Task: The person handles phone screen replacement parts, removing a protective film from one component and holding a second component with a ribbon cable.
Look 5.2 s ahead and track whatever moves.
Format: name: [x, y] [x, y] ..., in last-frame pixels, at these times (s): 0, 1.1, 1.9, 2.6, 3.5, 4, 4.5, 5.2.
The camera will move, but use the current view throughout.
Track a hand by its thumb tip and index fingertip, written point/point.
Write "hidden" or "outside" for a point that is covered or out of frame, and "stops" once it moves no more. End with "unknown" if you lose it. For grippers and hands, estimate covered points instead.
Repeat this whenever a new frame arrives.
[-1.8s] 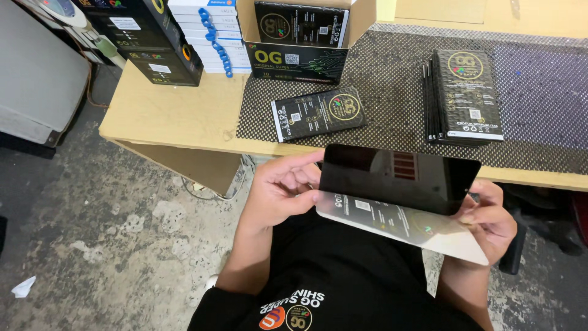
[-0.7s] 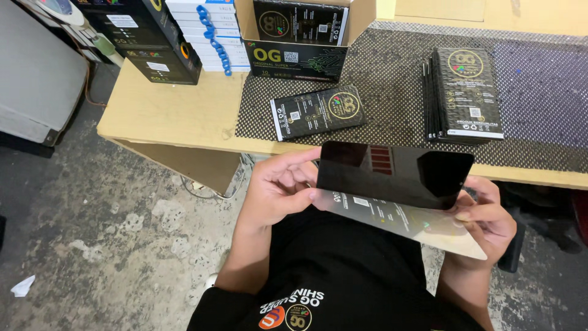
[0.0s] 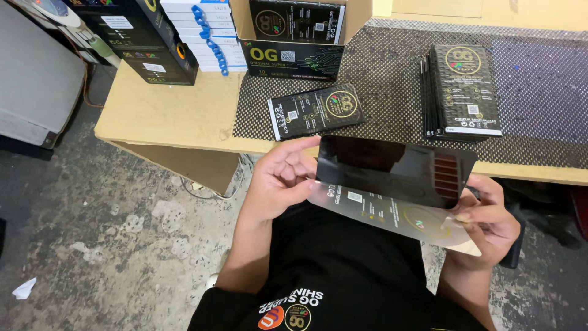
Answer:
phone screen with printed protective film and ribbon cable: [394, 173] [378, 172] [380, 177] [385, 176] [391, 169] [396, 160] stops
left hand: [319, 183]/[317, 140] [320, 164]/[330, 145] [324, 164]/[333, 148] [327, 162]/[334, 150] [334, 151]/[343, 138] [336, 142]/[344, 129] [332, 145]/[341, 131] [330, 146]/[338, 130]
right hand: [468, 219]/[462, 216] [444, 191]/[443, 185] [446, 185]/[448, 186] [455, 174]/[458, 174] [465, 156]/[469, 154] [473, 142]/[479, 140] [479, 147]/[485, 147] [476, 149]/[480, 150]

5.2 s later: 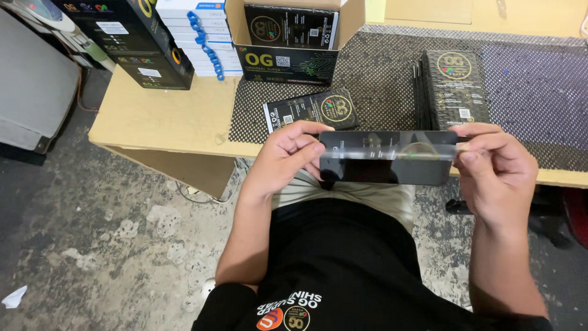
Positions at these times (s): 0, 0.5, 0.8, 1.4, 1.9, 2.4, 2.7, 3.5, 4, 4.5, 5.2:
phone screen with printed protective film and ribbon cable: [387, 161] [387, 167] [392, 179] [397, 187] [383, 139] [391, 139] [381, 130] [391, 108] [386, 107] [388, 104] [407, 120]
left hand: [323, 148]/[331, 132] [328, 157]/[333, 144] [334, 165]/[338, 152] [334, 170]/[340, 155] [324, 147]/[327, 131] [331, 151]/[333, 132] [319, 149]/[322, 129] [357, 159]/[344, 143] [352, 156]/[355, 128] [350, 155]/[353, 128] [361, 168]/[365, 139]
right hand: [466, 150]/[470, 151] [468, 148]/[468, 148] [480, 175]/[481, 174] [486, 218]/[486, 219] [508, 203]/[517, 201] [369, 198]/[354, 144] [435, 191]/[415, 138] [379, 168]/[386, 134] [366, 160]/[389, 121] [354, 177]/[376, 133] [419, 126]/[425, 101]

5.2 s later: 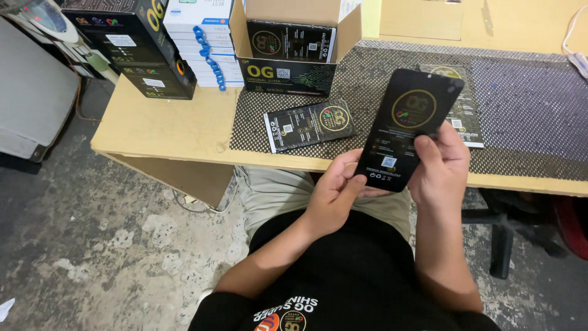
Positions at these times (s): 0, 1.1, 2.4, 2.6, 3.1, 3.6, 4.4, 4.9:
phone screen with printed protective film and ribbon cable: [406, 131] [408, 138] [414, 142] [413, 142] [393, 129] [397, 132] [388, 123] [382, 118]
left hand: [362, 177]/[366, 149] [363, 180]/[369, 156] [364, 181]/[374, 158] [365, 180]/[374, 157] [356, 174]/[360, 148] [356, 174]/[359, 147] [352, 171]/[352, 146] [349, 168]/[345, 141]
right hand: [418, 137]/[423, 113] [459, 122]/[433, 102] [513, 102]/[448, 93] [464, 109]/[447, 97] [400, 142]/[406, 119] [443, 125]/[401, 123] [400, 149]/[390, 135] [391, 151]/[382, 137]

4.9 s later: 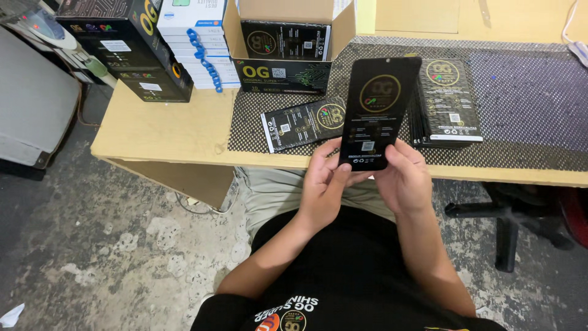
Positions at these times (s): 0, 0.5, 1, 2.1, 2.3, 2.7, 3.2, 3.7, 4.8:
phone screen with printed protective film and ribbon cable: [378, 115] [380, 117] [374, 114] [386, 121] [386, 122] [387, 123] [377, 116] [346, 119] [355, 93]
left hand: [346, 166]/[342, 139] [347, 168]/[343, 142] [345, 167]/[341, 139] [351, 173]/[351, 146] [353, 171]/[352, 143] [353, 172]/[352, 145] [350, 166]/[346, 136] [351, 157]/[357, 126] [352, 166]/[360, 91]
right hand: [388, 147]/[379, 134] [390, 144]/[382, 136] [384, 153]/[373, 141] [410, 120]/[396, 116] [433, 113]/[406, 107] [421, 114]/[400, 104] [373, 158]/[372, 146] [341, 180]/[360, 138] [360, 179]/[359, 179]

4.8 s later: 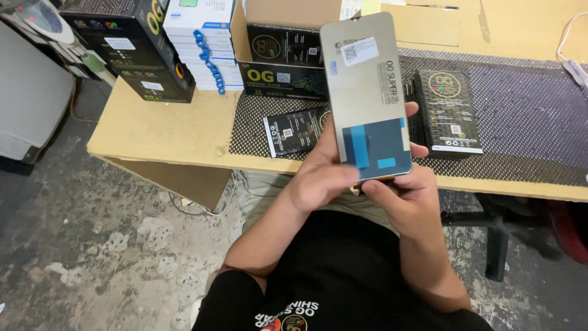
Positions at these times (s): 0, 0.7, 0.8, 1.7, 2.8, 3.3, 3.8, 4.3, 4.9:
phone screen with printed protective film and ribbon cable: [366, 97] [359, 112] [359, 110] [354, 108] [342, 102] [332, 95] [327, 91] [331, 92] [359, 107]
left hand: [363, 170]/[373, 96] [360, 159]/[365, 111] [361, 157]/[364, 109] [356, 158]/[362, 110] [340, 147]/[352, 96] [333, 139]/[342, 86] [326, 127]/[337, 80] [330, 122]/[342, 82] [360, 142]/[364, 102]
right hand: [365, 183]/[364, 183] [350, 196]/[349, 195] [350, 194]/[351, 193] [358, 194]/[350, 181] [348, 193]/[354, 203] [338, 203]/[345, 209] [340, 219]/[346, 226] [353, 242]/[350, 236] [362, 227]/[372, 227]

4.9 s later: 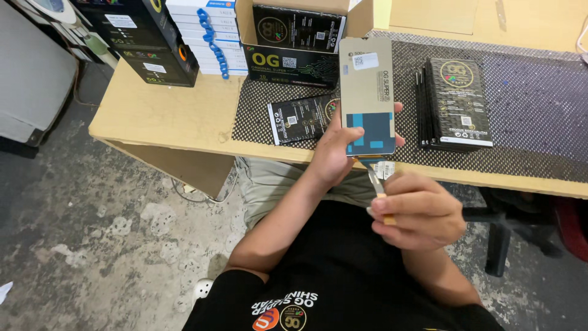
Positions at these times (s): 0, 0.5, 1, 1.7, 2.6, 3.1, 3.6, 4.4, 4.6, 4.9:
phone screen with printed protective film and ribbon cable: [367, 97] [365, 96] [366, 98] [368, 100] [369, 100] [380, 108] [376, 112] [386, 114] [394, 112] [402, 119]
left hand: [367, 133]/[373, 93] [365, 136]/[371, 92] [364, 138]/[371, 97] [365, 142]/[372, 97] [367, 144]/[374, 101] [366, 163]/[386, 114] [375, 194]/[383, 127] [390, 180]/[376, 113] [390, 184]/[376, 108] [396, 194]/[390, 111]
right hand: [366, 221]/[377, 221] [395, 230]/[384, 218] [377, 210]/[381, 203] [385, 215]/[388, 209] [395, 213]/[389, 205] [407, 219]/[395, 206] [427, 231]/[404, 215] [372, 191]/[425, 138] [385, 189]/[429, 145] [399, 201]/[425, 160]

